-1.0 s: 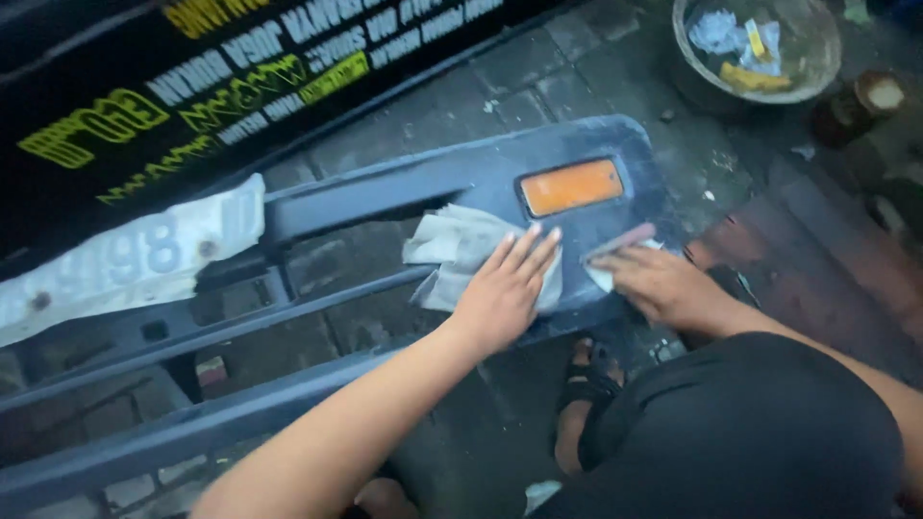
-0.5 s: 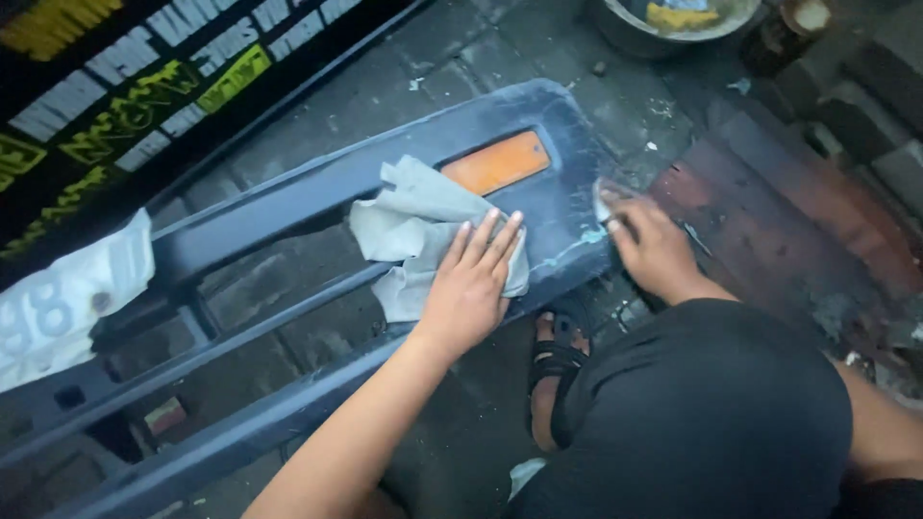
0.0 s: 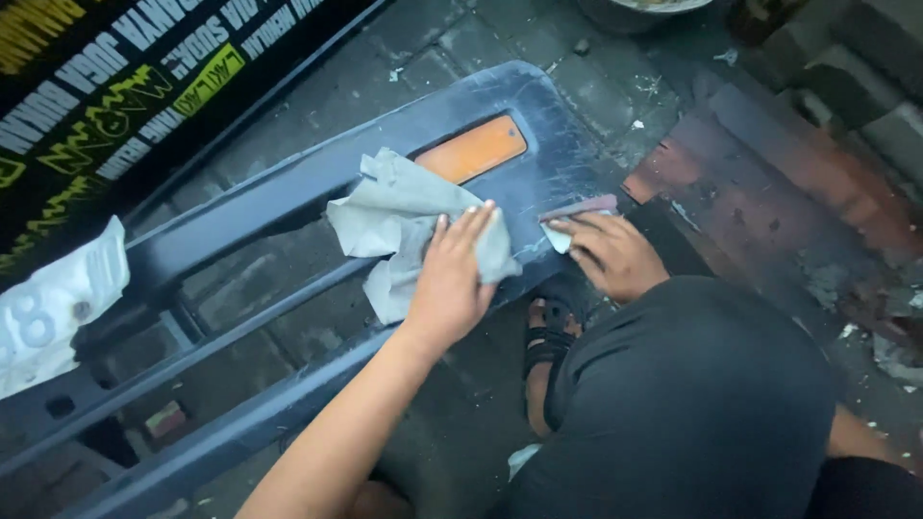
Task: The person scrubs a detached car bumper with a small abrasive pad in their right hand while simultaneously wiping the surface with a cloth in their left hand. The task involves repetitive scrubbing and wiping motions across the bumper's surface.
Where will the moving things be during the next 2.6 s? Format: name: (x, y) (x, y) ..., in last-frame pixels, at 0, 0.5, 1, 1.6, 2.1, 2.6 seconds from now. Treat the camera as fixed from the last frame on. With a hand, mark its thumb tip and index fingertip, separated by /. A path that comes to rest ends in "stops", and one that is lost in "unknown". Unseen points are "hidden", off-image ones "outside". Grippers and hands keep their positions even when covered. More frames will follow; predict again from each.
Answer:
light grey cloth: (415, 231) (471, 212) stops
small pink and white abrasive pad: (574, 218) (612, 184) (595, 217) (589, 204) (585, 154) (584, 202)
left hand: (490, 269)/(497, 216) (542, 267)/(548, 204) (528, 270)/(543, 209) (531, 273)/(543, 207) stops
right hand: (567, 250)/(566, 241) (614, 206)/(620, 197) (582, 247)/(585, 234) (572, 236)/(573, 223) (591, 180)/(588, 167) (581, 231)/(581, 217)

